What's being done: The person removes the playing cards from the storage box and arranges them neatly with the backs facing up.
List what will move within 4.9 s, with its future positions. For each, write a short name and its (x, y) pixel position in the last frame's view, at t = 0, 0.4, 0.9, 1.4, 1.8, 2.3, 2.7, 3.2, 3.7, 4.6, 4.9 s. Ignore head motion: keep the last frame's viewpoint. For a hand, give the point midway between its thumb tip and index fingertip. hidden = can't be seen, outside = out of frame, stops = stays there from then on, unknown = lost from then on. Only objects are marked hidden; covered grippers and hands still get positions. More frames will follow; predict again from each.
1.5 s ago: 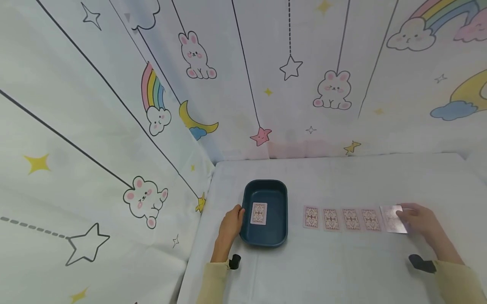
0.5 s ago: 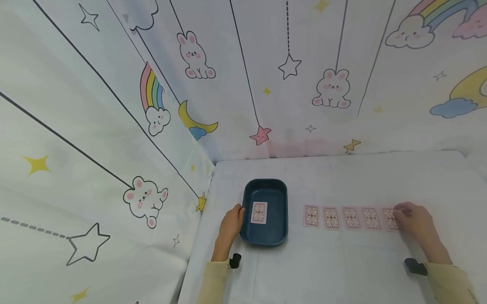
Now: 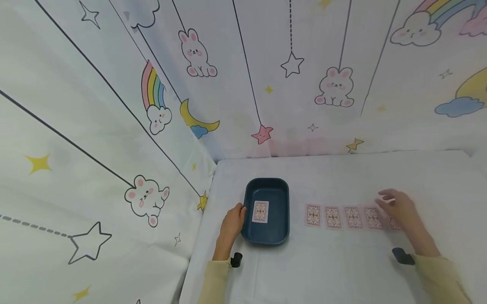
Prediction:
red-backed playing card: (260, 212) (260, 212) (260, 212) (260, 212) (260, 212) (259, 211) (259, 210) (258, 209) (273, 204) (337, 206) (350, 208)
right hand: (381, 198) (346, 188) (307, 188) (274, 192) (261, 200) (261, 209) (261, 203) (261, 201) (277, 196) (341, 198) (355, 201)

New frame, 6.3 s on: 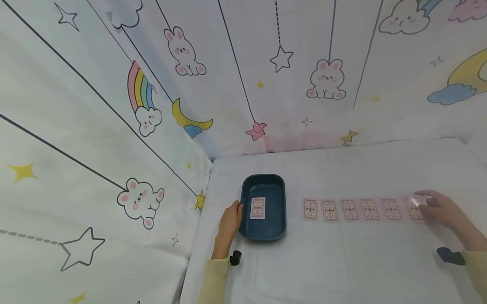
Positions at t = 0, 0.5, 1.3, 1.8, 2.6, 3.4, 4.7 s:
right hand: (422, 200) (421, 205) (395, 192) (338, 186) (258, 187) (255, 205) (258, 199)

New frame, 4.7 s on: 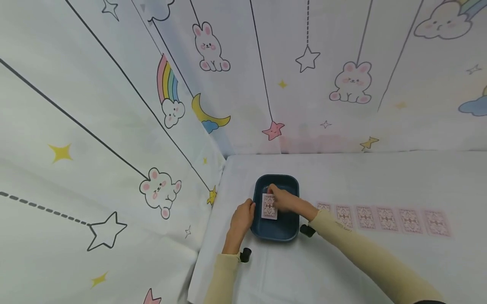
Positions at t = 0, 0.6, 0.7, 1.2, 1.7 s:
red-backed playing card: (269, 206) (303, 201) (310, 203) (346, 209) (415, 217)
right hand: (273, 199) (305, 194) (311, 195) (349, 202) (417, 207)

